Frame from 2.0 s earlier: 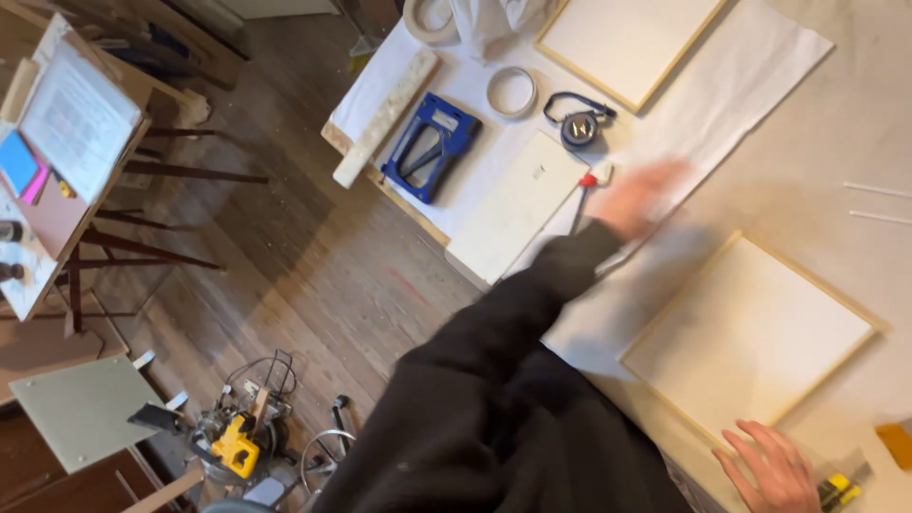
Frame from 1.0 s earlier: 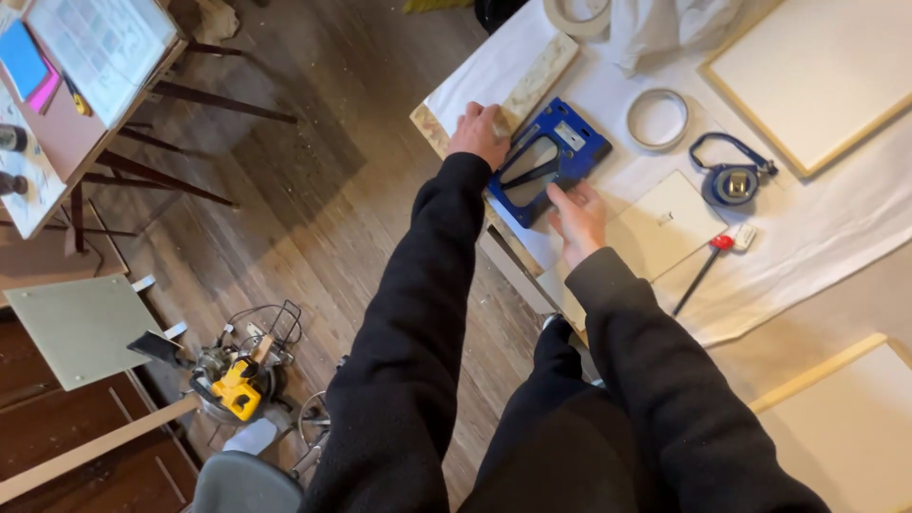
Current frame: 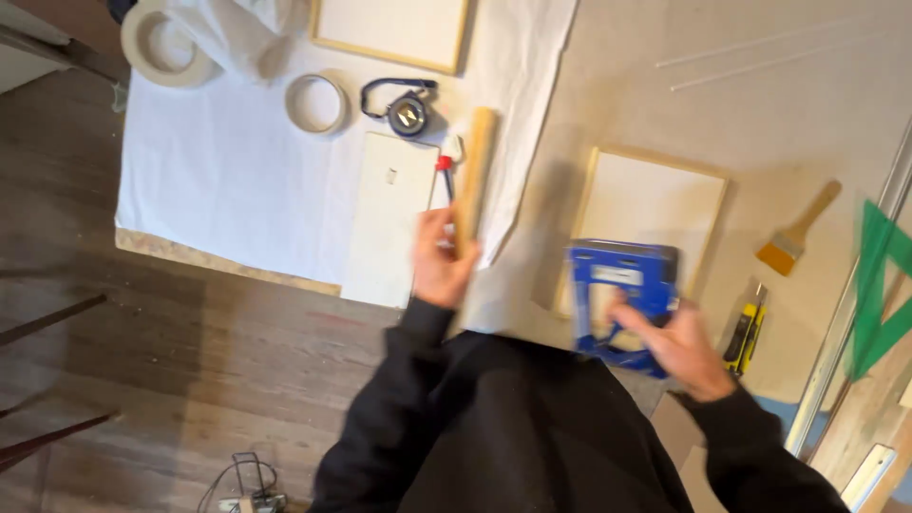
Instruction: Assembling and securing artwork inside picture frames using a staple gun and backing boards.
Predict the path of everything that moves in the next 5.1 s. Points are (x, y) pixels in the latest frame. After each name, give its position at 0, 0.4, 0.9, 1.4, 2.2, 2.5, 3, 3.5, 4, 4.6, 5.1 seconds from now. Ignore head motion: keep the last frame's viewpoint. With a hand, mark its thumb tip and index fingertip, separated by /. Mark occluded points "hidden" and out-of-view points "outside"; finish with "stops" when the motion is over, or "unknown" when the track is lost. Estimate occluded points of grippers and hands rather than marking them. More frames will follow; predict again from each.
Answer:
blue staple gun: (623, 299) (792, 278) (762, 224) (671, 191) (658, 186) (657, 190) (657, 192) (651, 189) (643, 190) (626, 278) (620, 289)
long wooden block: (473, 182) (620, 162) (617, 165) (607, 162) (602, 166) (603, 170) (602, 171) (603, 170) (603, 168) (576, 210) (583, 242)
left hand: (474, 241)/(455, 206) (582, 217)/(571, 181) (592, 202)/(569, 173) (595, 192)/(572, 168) (596, 195)/(573, 172) (598, 193)/(573, 174) (597, 193)/(572, 174) (597, 193)/(572, 175) (593, 193)/(570, 175) (559, 286)/(535, 245) (572, 284)/(549, 246)
right hand: (613, 312)/(615, 298) (780, 310)/(787, 292) (755, 250)/(765, 236) (684, 205)/(679, 181) (674, 200)/(671, 181) (673, 202)/(672, 182) (673, 204)/(672, 183) (659, 202)/(697, 210) (647, 200)/(691, 209) (647, 298)/(651, 281) (639, 303)/(644, 287)

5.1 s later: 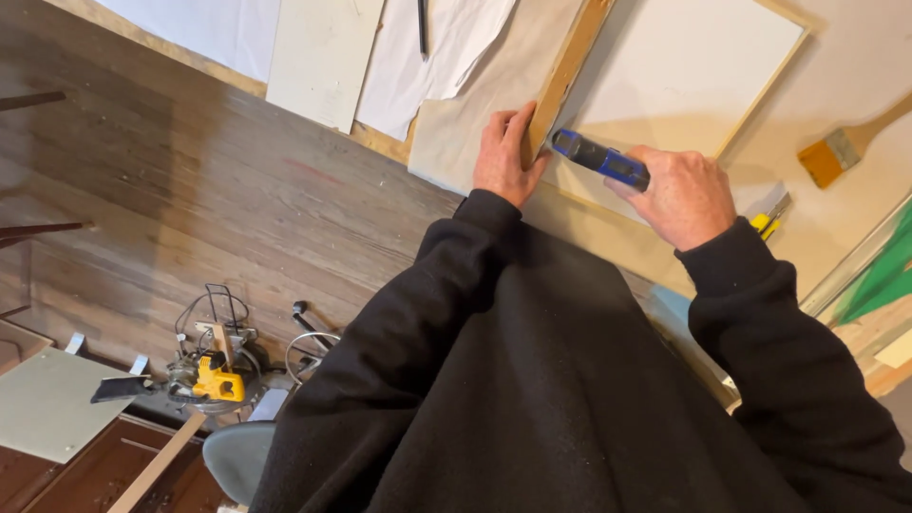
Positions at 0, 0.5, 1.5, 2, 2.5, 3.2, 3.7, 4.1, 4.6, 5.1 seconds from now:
blue staple gun: (600, 160) (600, 169) (596, 157) (633, 162) outside outside outside stops
long wooden block: (566, 74) (573, 82) (567, 70) (581, 65) (566, 43) (571, 37) (508, 86) (552, 191) (518, 90) outside
small wooden picture frame with white backing: (670, 93) (670, 93) (670, 93) (670, 93) (670, 93) (670, 93) (670, 93) (672, 91) (683, 46) (619, 99)
left hand: (552, 158)/(534, 102) (554, 159)/(539, 108) (554, 155)/(533, 105) (554, 158)/(537, 114) (537, 145)/(517, 117) (543, 140)/(525, 107) (508, 164)/(498, 138) (570, 251)/(564, 237) (558, 165)/(539, 145) (649, 53)/outside
right hand: (618, 184)/(629, 167) (620, 188)/(633, 177) (610, 177)/(630, 172) (641, 189)/(658, 184) (891, 30)/(874, 52) (892, 17)/outside outside (725, 7)/outside (743, 63)/(786, 29) (590, 215)/(579, 205)

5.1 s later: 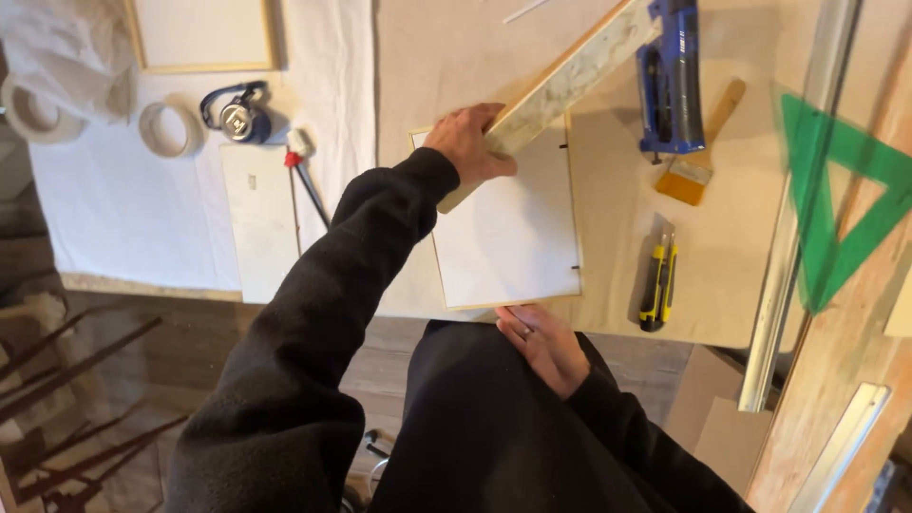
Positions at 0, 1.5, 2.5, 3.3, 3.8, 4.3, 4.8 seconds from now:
blue staple gun: (671, 78) (623, 96) (418, 167) (500, 153) (427, 176) (425, 178) (419, 170)
long wooden block: (556, 97) (406, 172) (418, 150) (412, 159) (432, 158) (432, 149) (430, 145)
small wooden picture frame with white backing: (504, 217) (470, 211) stops
left hand: (515, 173)/(503, 118) (420, 216)/(393, 192) (439, 183)/(407, 156) (435, 185)/(408, 155) (447, 195)/(419, 166) (446, 184)/(418, 158) (442, 184)/(415, 160)
right hand: (524, 313)/(515, 305) (653, 103)/(664, 106) (490, 188)/(475, 162) (463, 180)/(439, 148) (499, 196)/(490, 173) (502, 186)/(501, 165) (484, 179)/(512, 176)

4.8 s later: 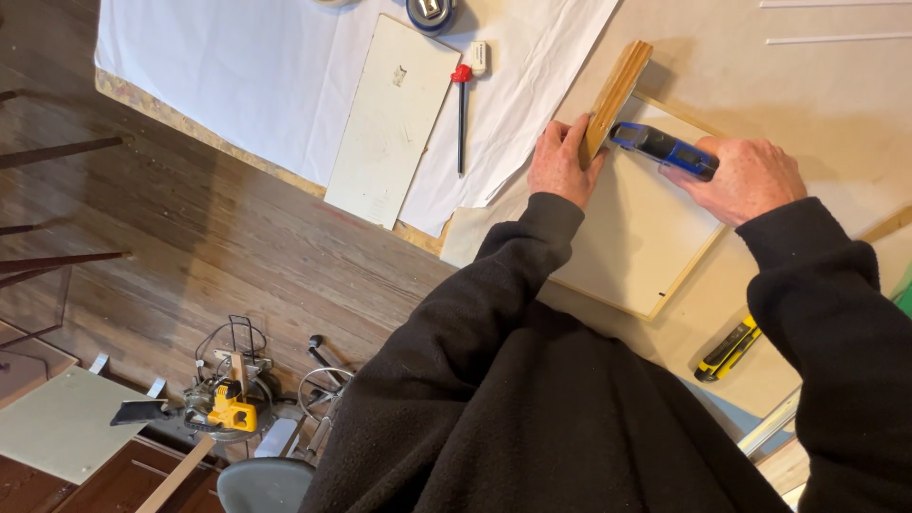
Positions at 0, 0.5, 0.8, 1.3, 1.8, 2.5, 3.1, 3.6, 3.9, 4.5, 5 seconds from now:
blue staple gun: (664, 150) (672, 147) (661, 245) (624, 272) (627, 268) (631, 281) (610, 285) (611, 289) (608, 287) (604, 284) (601, 284)
long wooden block: (611, 105) (613, 98) (575, 129) (591, 154) (581, 154) (551, 147) (594, 163) (598, 160) (597, 160) stops
left hand: (600, 153)/(584, 115) (599, 152)/(587, 111) (555, 193)/(549, 150) (565, 239)/(554, 187) (559, 240)/(551, 188) (537, 233)/(527, 184) (566, 245)/(556, 201) stops
right hand: (670, 173)/(701, 181) (682, 172)/(712, 168) (668, 253)/(685, 239) (642, 276)/(646, 256) (641, 274)/(638, 242) (631, 270)/(626, 248) (638, 289)/(649, 271) stops

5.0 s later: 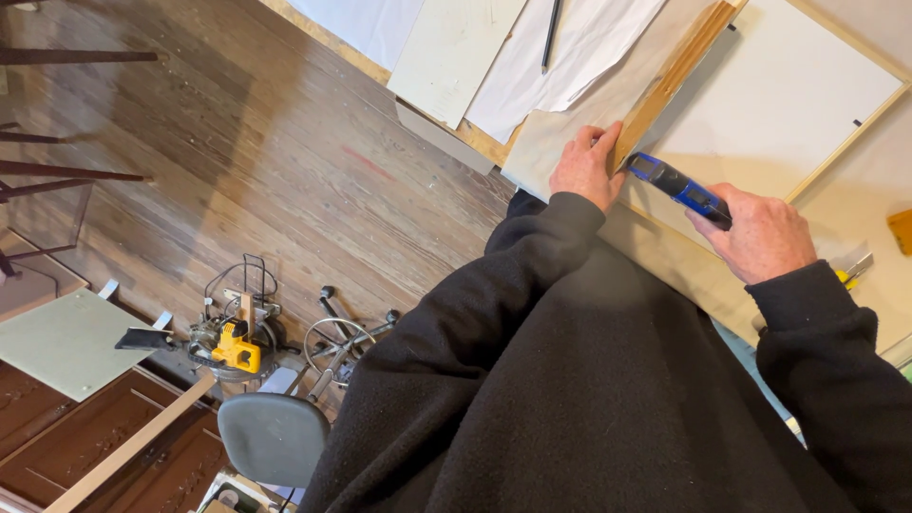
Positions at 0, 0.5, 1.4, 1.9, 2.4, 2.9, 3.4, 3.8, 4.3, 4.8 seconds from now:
blue staple gun: (680, 190) (675, 192) (696, 185) outside outside outside outside outside outside (789, 97)
long wooden block: (668, 87) (664, 90) (653, 88) (625, 108) (608, 105) (632, 226) (631, 97) (609, 68) (642, 60) (654, 86)
small wooden picture frame with white backing: (760, 125) (760, 125) (760, 125) (760, 125) (760, 125) (741, 140) (714, 144) (726, 168) stops
left hand: (617, 177)/(617, 126) (615, 177)/(616, 127) (606, 177)/(604, 128) (599, 169)/(588, 140) (590, 166)/(571, 142) (614, 271)/(608, 238) (633, 146)/(625, 94) (616, 110)/(596, 80) (613, 119)/(612, 80) (655, 125)/(643, 72)
right hand: (696, 217)/(708, 204) (691, 217)/(703, 206) (693, 216)/(715, 214) outside outside (819, 77)/(828, 62) (741, 216)/(770, 210) outside outside (766, 156)/(779, 124)

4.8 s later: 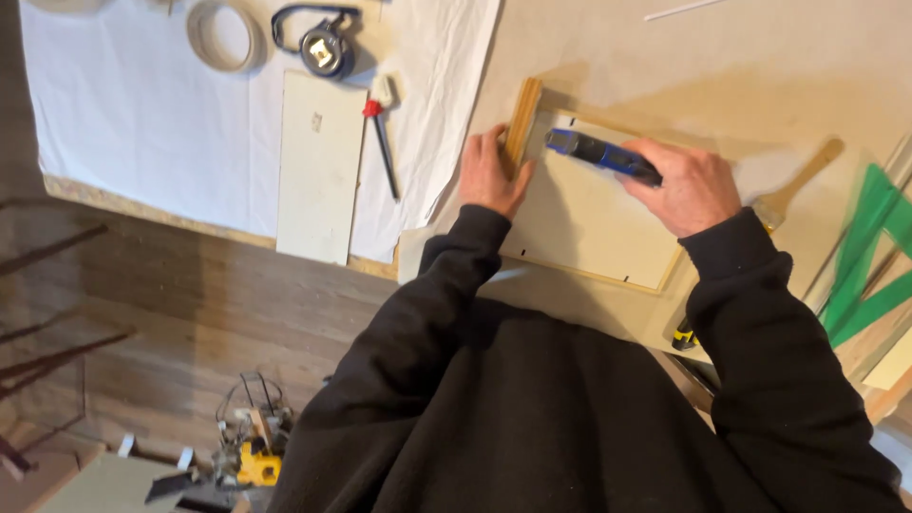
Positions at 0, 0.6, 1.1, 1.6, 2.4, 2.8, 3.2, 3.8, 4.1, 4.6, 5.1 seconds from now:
blue staple gun: (604, 157) (581, 156) (578, 159) (577, 154) (572, 150) (571, 151) (580, 150) (578, 151) (576, 152) (569, 151) (572, 222)
long wooden block: (519, 134) (530, 124) (530, 124) (530, 122) (528, 119) (528, 120) (530, 118) (526, 119) (526, 119) (521, 121) (515, 138)
left hand: (534, 166)/(503, 126) (537, 155)/(513, 121) (538, 152)/(514, 121) (535, 155)/(513, 121) (533, 153)/(512, 119) (534, 153)/(512, 119) (534, 153)/(513, 119) (534, 152)/(511, 119) (532, 153)/(510, 119) (527, 151)/(504, 120) (511, 222)/(489, 175)
right hand: (628, 180)/(628, 149) (619, 170)/(615, 147) (616, 169)/(613, 146) (603, 171)/(613, 155) (587, 163)/(613, 163) (594, 165)/(611, 161) (602, 167)/(623, 164) (603, 166)/(616, 155) (601, 165)/(612, 152) (585, 162)/(631, 169) (594, 232)/(602, 213)

